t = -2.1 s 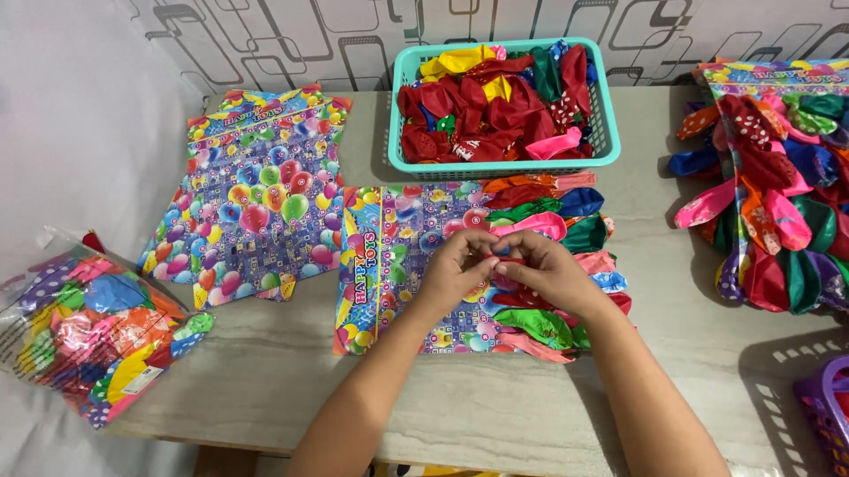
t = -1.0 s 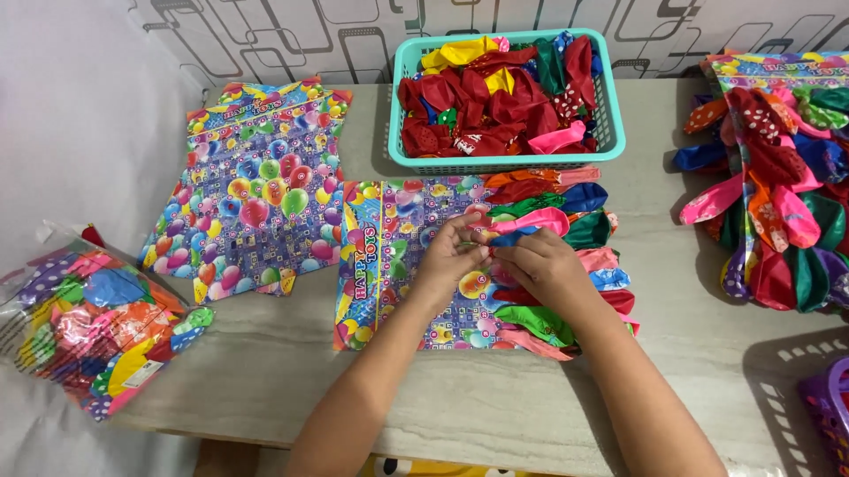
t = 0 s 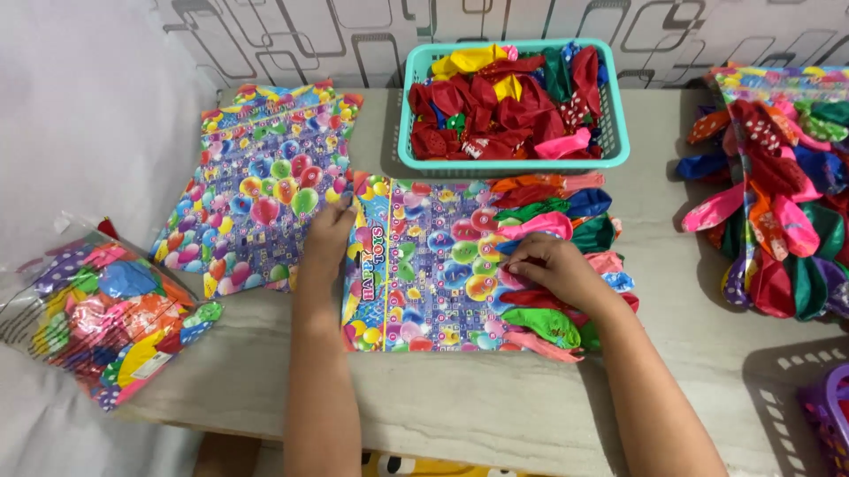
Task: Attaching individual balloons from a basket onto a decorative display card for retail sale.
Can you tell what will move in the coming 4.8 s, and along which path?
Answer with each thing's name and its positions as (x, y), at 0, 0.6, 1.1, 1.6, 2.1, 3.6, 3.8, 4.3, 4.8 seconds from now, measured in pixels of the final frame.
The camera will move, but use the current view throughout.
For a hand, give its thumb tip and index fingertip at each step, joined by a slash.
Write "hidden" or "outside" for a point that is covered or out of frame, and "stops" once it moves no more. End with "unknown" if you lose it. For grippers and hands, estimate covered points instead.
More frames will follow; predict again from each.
pink balloon: (564, 144) (564, 144) (564, 144) (564, 144) (564, 144) (564, 144) (564, 144) (575, 144) (482, 285)
left hand: (363, 211)/(359, 200) (371, 252)/(375, 236) (364, 256)/(370, 239) (362, 251)/(368, 233) (367, 254)/(368, 232) (344, 228)/(323, 195) (328, 221)/(317, 193) (370, 229)/(374, 202) (458, 273)/(474, 262)
right hand: (510, 270)/(506, 267) (506, 269)/(504, 268) (498, 273)/(499, 271) (498, 274)/(500, 274) (541, 258)/(542, 255) (571, 224)/(570, 206) (583, 210)/(579, 195) (583, 151)/(581, 147) (485, 289)/(481, 268)

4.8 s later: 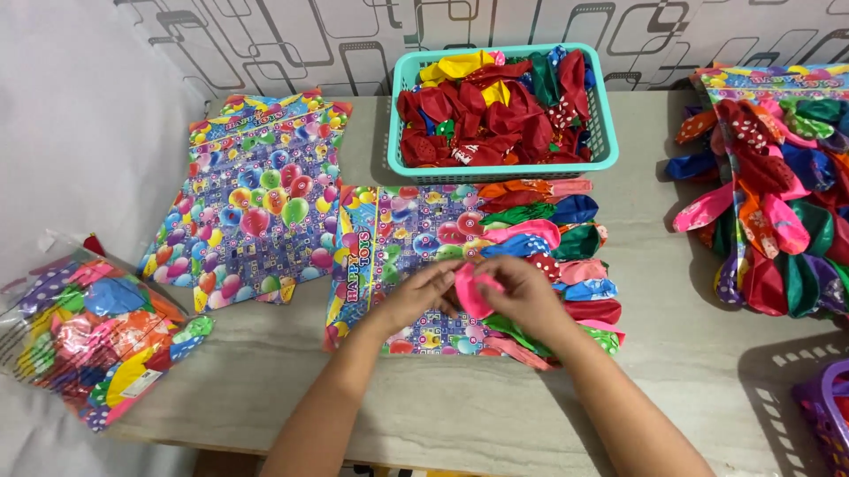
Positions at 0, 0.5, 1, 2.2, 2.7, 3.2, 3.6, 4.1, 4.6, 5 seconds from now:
pink balloon: (474, 290) (473, 281) (478, 276) (473, 278) (487, 272) (520, 282) (507, 284) hidden hidden hidden
left hand: (450, 278)/(466, 267) (471, 291)/(478, 265) (470, 281)/(483, 270) (457, 277)/(454, 246) (431, 270)/(441, 245) (357, 253)/(333, 242) (378, 301)/(381, 285) (367, 279)/(379, 265) stops
right hand: (478, 294)/(473, 273) (467, 298)/(468, 255) (474, 280)/(463, 265) (480, 289)/(473, 284) (495, 282)/(488, 278) (527, 284)/(517, 280) (510, 297)/(505, 295) (495, 295)/(498, 292) (492, 292)/(492, 288) (489, 292)/(489, 288)

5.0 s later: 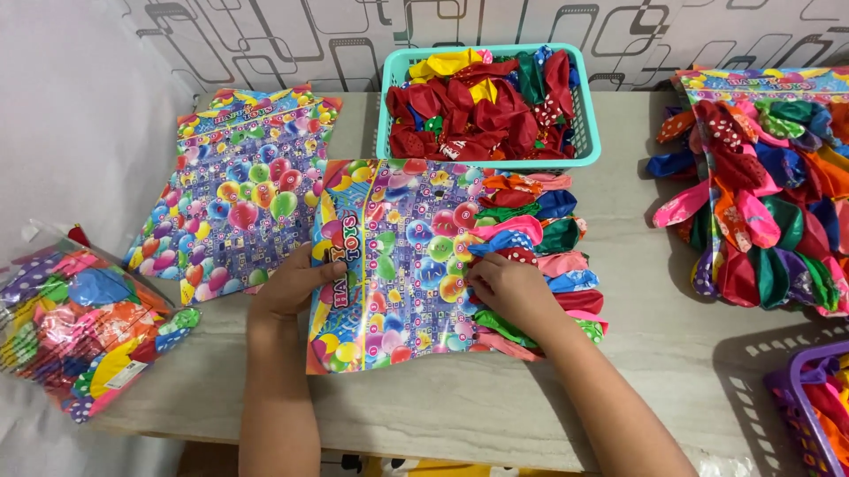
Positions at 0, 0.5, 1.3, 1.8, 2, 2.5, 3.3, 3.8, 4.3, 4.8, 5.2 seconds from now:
clear plastic bag of balloons: (80, 325) (80, 325) (80, 325) (82, 312) (111, 305) (144, 290) (454, 138) (500, 109) (517, 80) (496, 93) (296, 209)
left hand: (348, 265)/(359, 253) (346, 264)/(350, 254) (324, 250)/(316, 225) (59, 387)/outside (68, 368)/(31, 376) (107, 352)/(87, 345) (432, 109)/(405, 92) (455, 59)/(468, 57) (454, 24)/(467, 20) (435, 58)/(452, 48) (260, 272)/(206, 215)
right hand: (472, 284)/(472, 280) (521, 272)/(517, 266) (491, 252)/(503, 216) (307, 272)/(291, 245) (190, 308)/(185, 271) (129, 337)/(133, 286) (486, 134)/(464, 149) (548, 64)/(538, 52) (566, 23)/(552, 16) (549, 72)/(543, 42) (339, 274)/(309, 212)

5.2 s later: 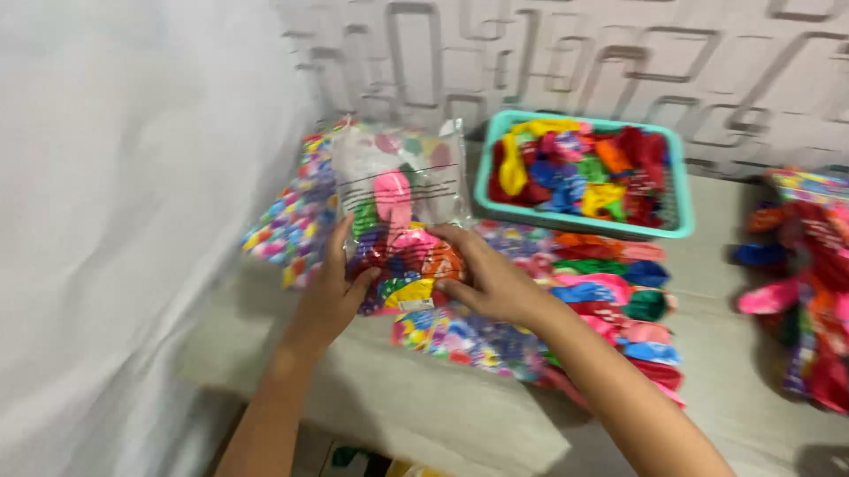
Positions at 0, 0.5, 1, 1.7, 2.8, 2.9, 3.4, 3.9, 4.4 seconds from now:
clear plastic bag of balloons: (402, 228) (218, 271) stops
left hand: (378, 270)/(352, 214) (216, 323)/(155, 308) (318, 295)/(266, 277) (540, 356)/(538, 315) (533, 364)/(531, 325) stops
right hand: (442, 288)/(431, 230) (269, 304)/(235, 271) (405, 328)/(380, 299) (614, 310)/(630, 285) (620, 409)/(635, 365) (651, 393)/(678, 365) (570, 376)/(589, 334) (537, 398)/(552, 342) (641, 316)/(659, 293)

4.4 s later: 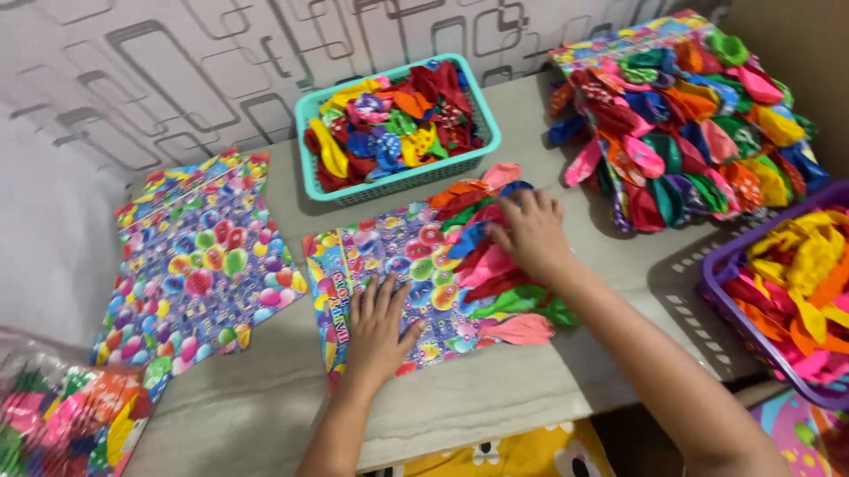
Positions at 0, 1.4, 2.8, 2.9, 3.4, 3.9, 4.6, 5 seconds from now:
blue polka-dot balloon: (389, 152) (426, 179) (387, 216) (387, 215) (382, 220) (380, 220) (368, 221) (368, 221)
left hand: (424, 321)/(410, 287) (374, 213)/(376, 194) (386, 221)/(388, 220) (387, 222)/(388, 220) (388, 223)/(392, 227) (383, 218)/(387, 221) (373, 224)/(368, 226) (373, 223)/(368, 226)
right hand: (492, 230)/(496, 203) (436, 144)/(433, 139) (396, 220)/(394, 210) (399, 216)/(398, 209) (392, 222)/(394, 221) (396, 219)/(395, 218) (392, 231)/(395, 229) (393, 232)/(395, 230)

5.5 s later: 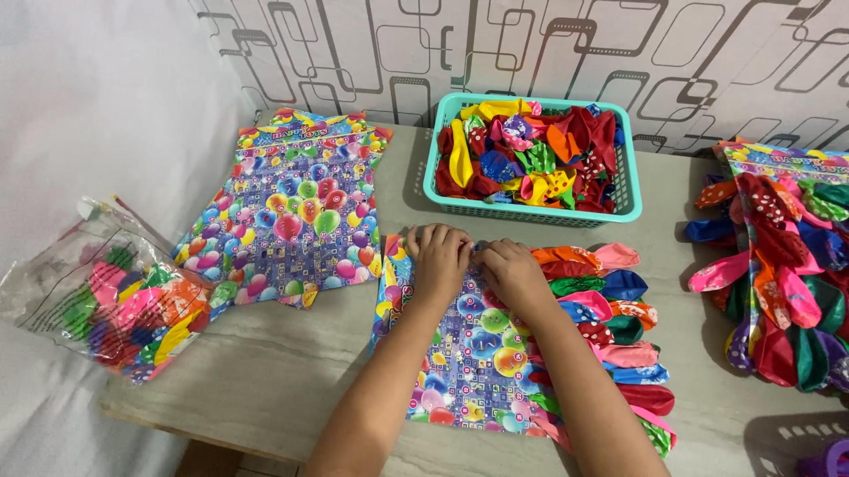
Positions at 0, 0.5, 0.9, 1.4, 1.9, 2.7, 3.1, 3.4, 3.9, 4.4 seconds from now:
blue polka-dot balloon: (480, 248) (514, 253) (525, 252) stops
yellow balloon: (536, 189) (536, 189) (536, 189) (545, 199) (509, 261) (498, 263) (479, 265) (480, 263) (484, 264) (491, 271)
left hand: (470, 242)/(465, 242) (466, 247)/(463, 245) (463, 248)/(468, 236) (472, 248)/(482, 240) (489, 258)/(491, 229) (487, 264)/(482, 239) (475, 263)/(452, 221) (469, 263)/(455, 216) (459, 259)/(465, 224) (402, 239)/(387, 213)
right hand: (482, 265)/(481, 265) (542, 249)/(540, 243) (535, 227)/(551, 203) (556, 225)/(563, 203) (513, 248)/(508, 238) (495, 268)/(491, 257) (489, 273)/(484, 267) (486, 271)/(483, 264) (490, 267)/(488, 264) (495, 267)/(491, 267)

